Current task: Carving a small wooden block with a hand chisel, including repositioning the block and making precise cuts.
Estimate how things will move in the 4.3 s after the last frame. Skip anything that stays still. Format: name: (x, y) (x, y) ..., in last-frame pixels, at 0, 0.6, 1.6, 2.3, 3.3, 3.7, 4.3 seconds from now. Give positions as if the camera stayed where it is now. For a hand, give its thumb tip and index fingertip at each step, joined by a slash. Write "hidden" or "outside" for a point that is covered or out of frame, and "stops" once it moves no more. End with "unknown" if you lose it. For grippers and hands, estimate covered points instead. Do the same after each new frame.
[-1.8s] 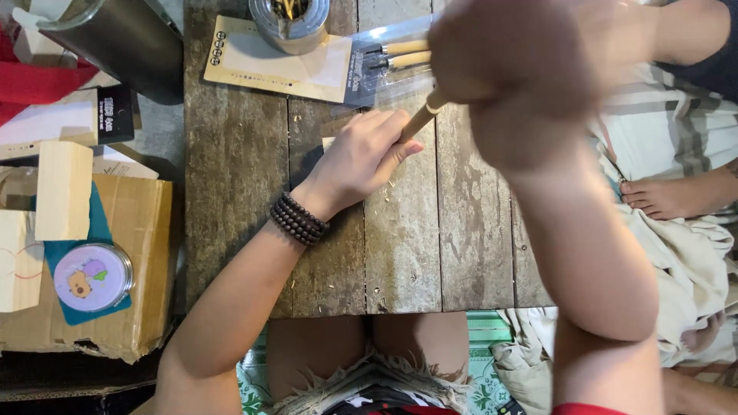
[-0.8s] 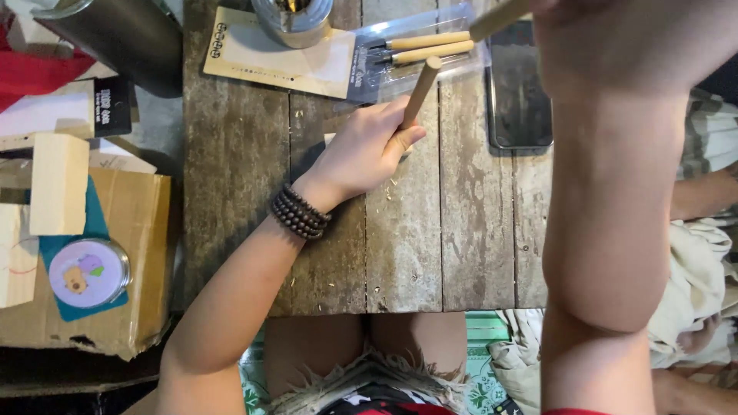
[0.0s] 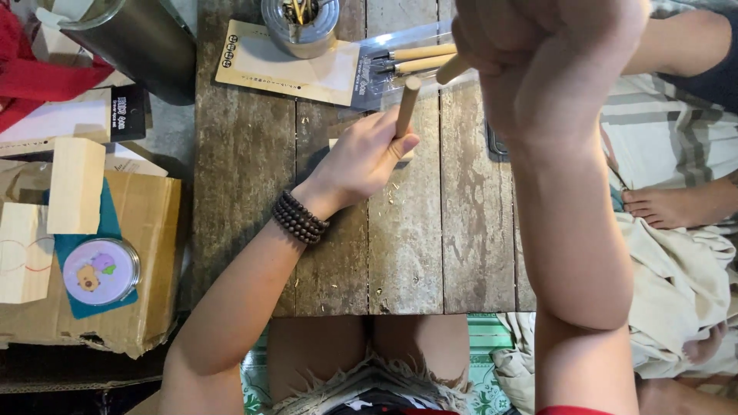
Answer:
wooden-handled carving chisel: (406, 112) (409, 128) (413, 114) (401, 114) (410, 114) (410, 102) (375, 136)
wooden-handled carving chisel: (455, 68) (431, 94) (468, 53) (465, 95) (451, 74) (437, 64) (452, 151)
left hand: (418, 139)/(407, 145) (415, 150)/(418, 131) (416, 139)/(421, 119) (410, 138)/(404, 142) (415, 139)/(418, 126) (418, 132)/(406, 141) (403, 150)/(399, 160)
right hand: outside/(554, 38) (500, 14)/(527, 49) (460, 22)/(494, 45) (552, 8)/(563, 62) (461, 42)/(491, 52) (492, 52)/(499, 52) (458, 89)/(476, 138)

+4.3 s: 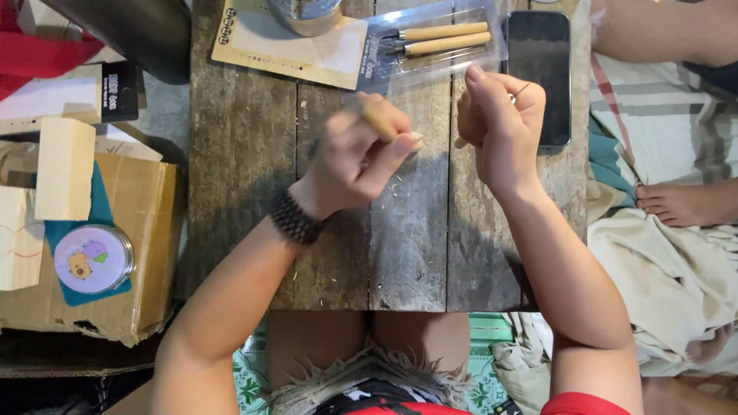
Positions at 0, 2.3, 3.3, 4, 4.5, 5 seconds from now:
wooden-handled carving chisel: (379, 123) (410, 95) (413, 108) (405, 94) (347, 92) (351, 94)
wooden-handled carving chisel: (462, 142) (467, 46) hidden hidden (461, 157) (456, 153)
small wooden block: (381, 138) (405, 147) (406, 149) (402, 147) (404, 152) (400, 159)
left hand: (409, 139)/(404, 149) (413, 130)/(414, 109) (413, 138)/(410, 111) (413, 131)/(404, 122) (387, 99)/(383, 106) (387, 108)/(382, 114)
right hand: (472, 73)/(489, 128) outside/(555, 16) (486, 55)/(476, 68) (437, 46)/(450, 57) (411, 159)/(423, 133) (413, 148)/(435, 126)

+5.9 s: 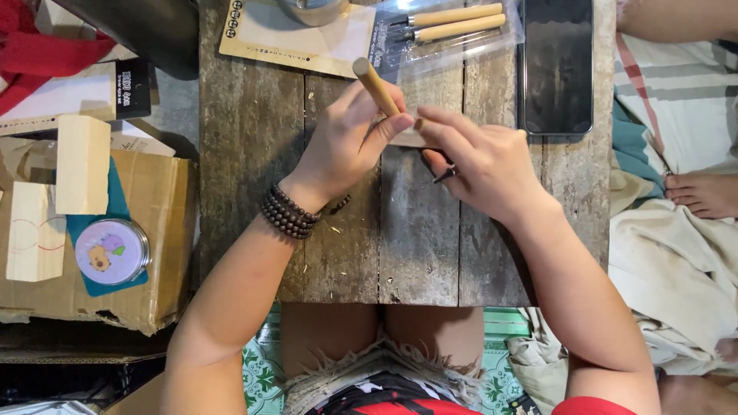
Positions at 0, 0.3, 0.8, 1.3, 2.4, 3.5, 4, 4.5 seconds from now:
wooden-handled carving chisel: (381, 95) (393, 106) (405, 116) (407, 110) (420, 122) (423, 109) (427, 106) (414, 99)
wooden-handled carving chisel: (438, 168) (452, 161) (464, 153) (468, 146) hidden hidden hidden (419, 88)
small wooden block: (408, 136) (422, 130) (429, 130) (434, 130) hidden (442, 120) (442, 129) (437, 129)
left hand: (409, 121)/(402, 118) (415, 129)/(409, 116) (424, 135)/(415, 118) (426, 134)/(418, 120) (427, 132)/(419, 119) (429, 127)/(427, 108) (433, 126)/(431, 102) (425, 125)/(421, 109)
right hand: (427, 147)/(426, 133) (453, 139)/(437, 124) (451, 140)/(438, 115) (446, 138)/(440, 117) (434, 8)/(466, 26) (539, 6)/(424, 1) (488, 38)/(442, 49) outside/(516, 32)

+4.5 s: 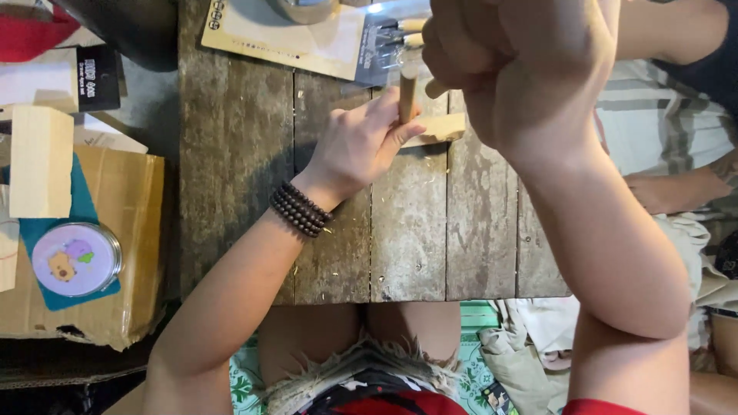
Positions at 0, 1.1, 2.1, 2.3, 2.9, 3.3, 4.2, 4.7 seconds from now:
wooden-handled carving chisel: (407, 99) (417, 113) (418, 117) (418, 118) (414, 109) (408, 103) (412, 96) (408, 93)
wooden-handled carving chisel: (437, 88) (465, 98) hidden hidden (445, 88) (436, 90) (431, 80) (434, 84)
right hand: (486, 2)/(531, 40) (556, 31)/(575, 59) (497, 78)/(462, 54) (512, 78)/(530, 31) (504, 28)/(468, 12) (501, 67)/(506, 75) (473, 44)/(466, 54) (495, 60)/(504, 69)

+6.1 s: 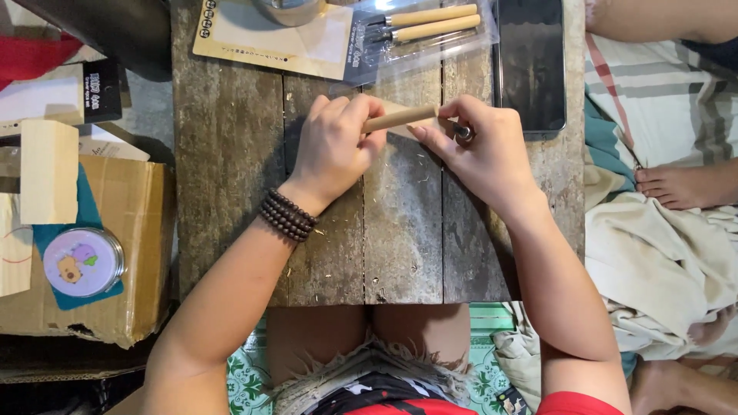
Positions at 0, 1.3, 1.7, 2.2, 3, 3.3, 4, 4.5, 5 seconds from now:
wooden-handled carving chisel: (390, 120) (367, 116) (374, 101) (376, 118) (386, 121) (380, 115) (398, 103) (379, 86) (374, 115)
wooden-handled carving chisel: (462, 133) (439, 136) (438, 138) (439, 137) (427, 111) (412, 80) (445, 132) (450, 131) (446, 124)
small wooden block: (415, 129) (401, 137) (398, 136) (398, 137) (410, 128) (404, 137) (399, 135) (401, 128) (408, 129)
left hand: (384, 128)/(378, 123) (395, 130)/(396, 127) (391, 136)/(387, 119) (393, 143)/(381, 135) (396, 142)/(374, 141) (392, 143)/(386, 122) (401, 150)/(364, 123) (378, 121)/(364, 114) (390, 139)/(385, 134)
right hand: (418, 132)/(437, 117) (412, 137)/(413, 118) (412, 136)/(412, 116) (410, 136)/(414, 119) (477, 61)/(503, 30) outside/(564, 20) (414, 151)/(423, 121) (416, 145)/(431, 129) (423, 140)/(441, 115)

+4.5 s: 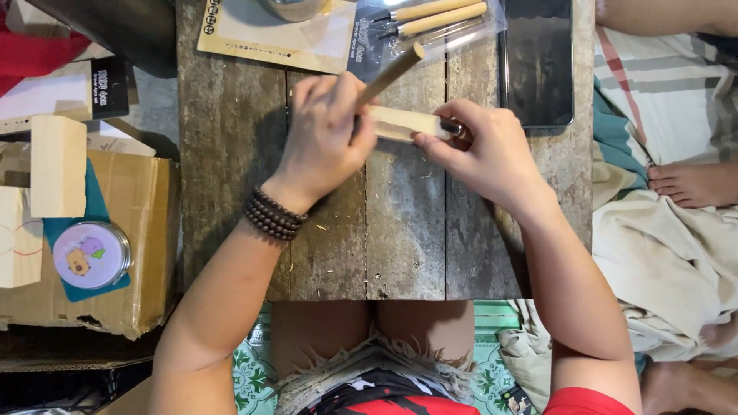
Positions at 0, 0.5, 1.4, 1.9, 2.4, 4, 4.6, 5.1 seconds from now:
wooden-handled carving chisel: (381, 83) (375, 111) (362, 107) (371, 111) (373, 115) (385, 105) stops
wooden-handled carving chisel: (453, 128) (449, 120) (450, 122) (451, 123) (451, 122) hidden (401, 50) (402, 58)
left hand: (380, 118)/(366, 111) (391, 135)/(387, 131) (384, 137)/(374, 117) (388, 138)/(374, 121) (392, 139)/(373, 123) (392, 134)/(382, 105) (393, 133)/(389, 87) (393, 126)/(388, 104)
right hand: (419, 142)/(434, 126) (425, 137)/(444, 112) (425, 133)/(439, 106) stops

